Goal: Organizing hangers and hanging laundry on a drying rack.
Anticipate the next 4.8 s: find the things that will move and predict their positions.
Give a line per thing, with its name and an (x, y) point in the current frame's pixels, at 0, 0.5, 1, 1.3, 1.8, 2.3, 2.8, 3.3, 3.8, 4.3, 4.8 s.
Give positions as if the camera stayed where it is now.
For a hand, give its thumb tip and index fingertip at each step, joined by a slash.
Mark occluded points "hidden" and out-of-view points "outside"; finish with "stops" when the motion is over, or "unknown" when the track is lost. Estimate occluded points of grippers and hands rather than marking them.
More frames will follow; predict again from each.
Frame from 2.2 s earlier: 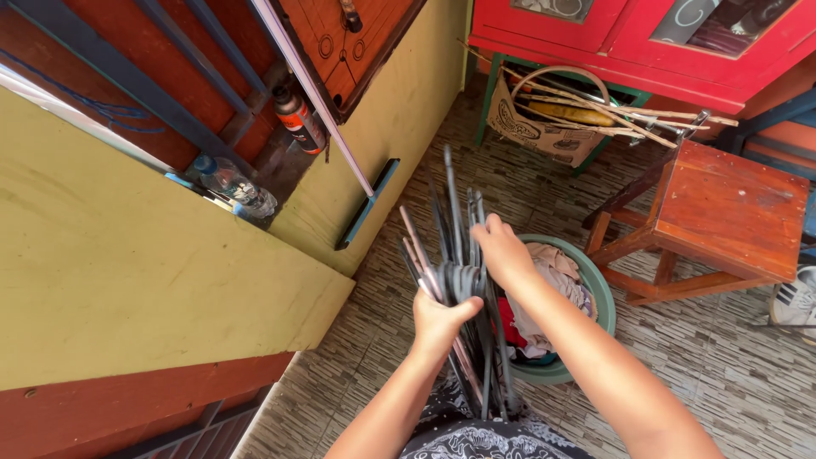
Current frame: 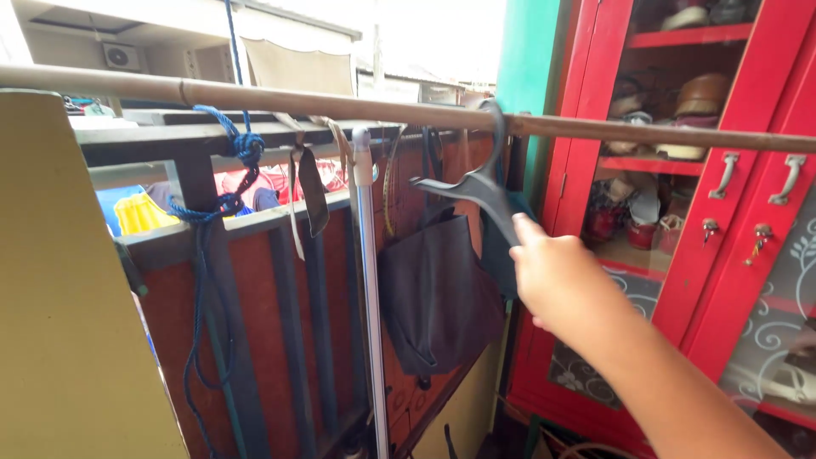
dark gray barless hanger: (478, 189) (791, 199) outside hidden hidden hidden outside stops
right hand: (517, 252)/(526, 222) (800, 254)/(792, 238) outside outside outside outside outside outside outside outside outside

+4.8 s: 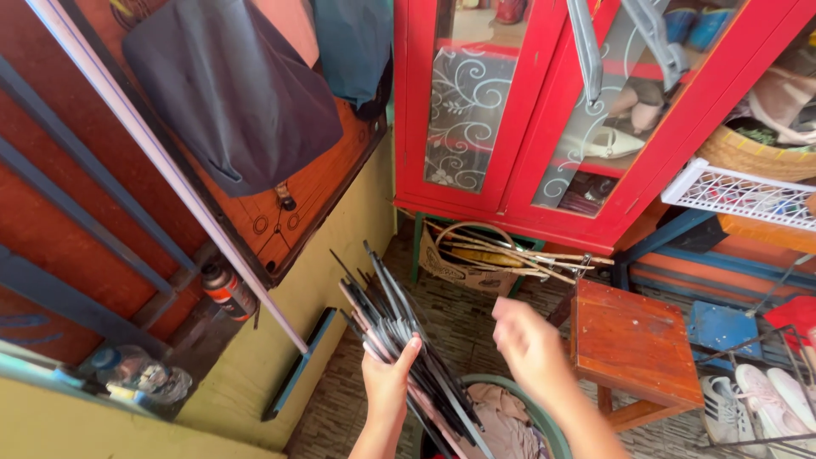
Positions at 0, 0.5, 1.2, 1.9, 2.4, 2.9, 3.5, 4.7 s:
bunch of plastic hangers: (402, 347) (384, 335) (377, 321) (379, 320) (379, 319) (408, 330) (448, 344) (572, 359)
gray barless hanger: (583, 32) (583, 32) outside outside outside outside (736, 360) (621, 318)
left hand: (416, 340)/(402, 326) (402, 333)/(390, 321) (394, 324)/(383, 311) stops
right hand: (499, 329)/(496, 308) (615, 99)/(717, 31) (664, 105)/(699, 88) (758, 114)/outside (777, 114)/outside outside outside (617, 407)/(610, 396)

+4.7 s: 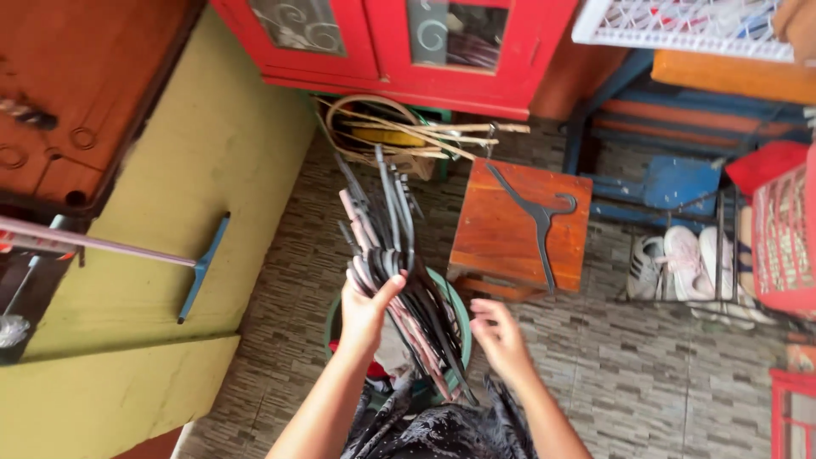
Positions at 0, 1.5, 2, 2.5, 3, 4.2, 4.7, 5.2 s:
bunch of plastic hangers: (398, 280) hidden hidden (177, 265) (126, 331) hidden hidden (160, 214)

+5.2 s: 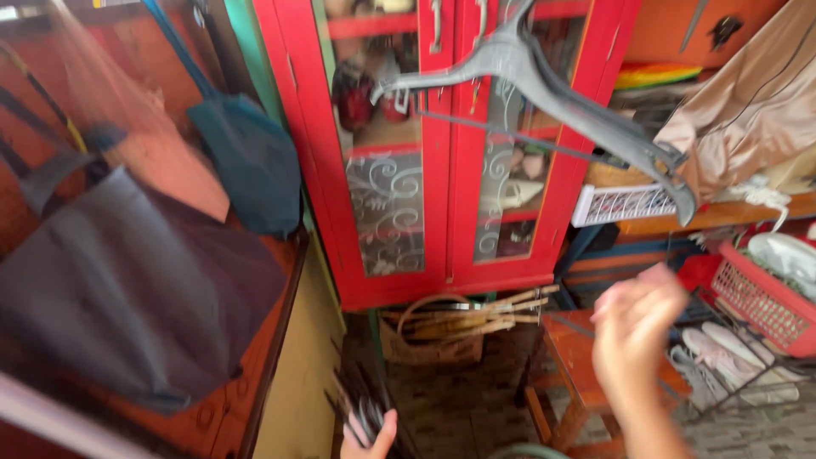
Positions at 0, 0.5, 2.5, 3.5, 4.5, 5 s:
bunch of plastic hangers: (366, 414) (406, 414) hidden (364, 445) hidden hidden
dark gray open-frame triangular hanger: hidden hidden hidden (446, 427) (547, 61) (526, 78)
left hand: (392, 443)/(371, 418) (424, 403)/(401, 382) unknown
right hand: (609, 294)/(639, 279) outside/(476, 455) (552, 342)/(586, 312) (503, 443)/(507, 443) (633, 204)/(641, 192) (550, 307)/(587, 281)

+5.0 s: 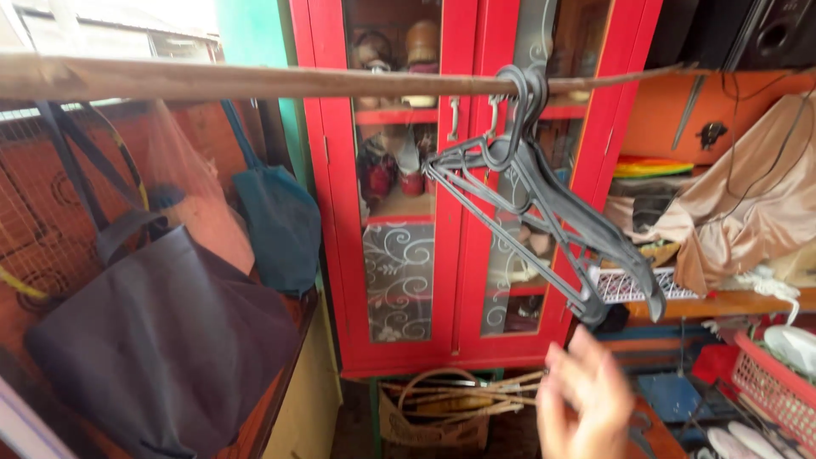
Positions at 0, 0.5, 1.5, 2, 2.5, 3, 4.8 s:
dark gray open-frame triangular hanger: hidden hidden (514, 195) (508, 181) (495, 217) stops

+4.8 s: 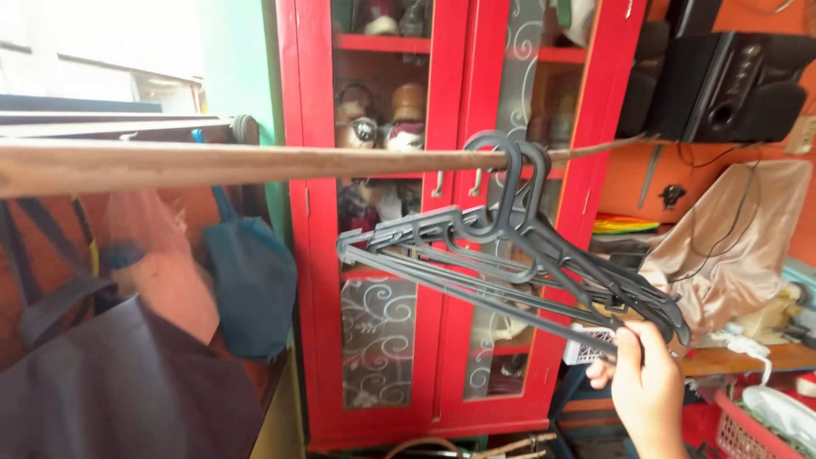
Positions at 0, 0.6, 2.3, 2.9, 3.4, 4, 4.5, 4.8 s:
dark gray open-frame triangular hanger: (491, 252) (501, 214) (501, 214) (501, 214) hidden hidden hidden hidden
flat gray hanger with rounded ends: hidden hidden (428, 245) (469, 228) stops
thin gray notched swivel hanger: hidden hidden hidden hidden hidden outside (465, 337) (460, 189)
right hand: (619, 331)/(608, 334) outside (542, 311)/(523, 308) (562, 369)/(561, 352) outside outside (645, 442)/(633, 430) (648, 325)/(634, 317)

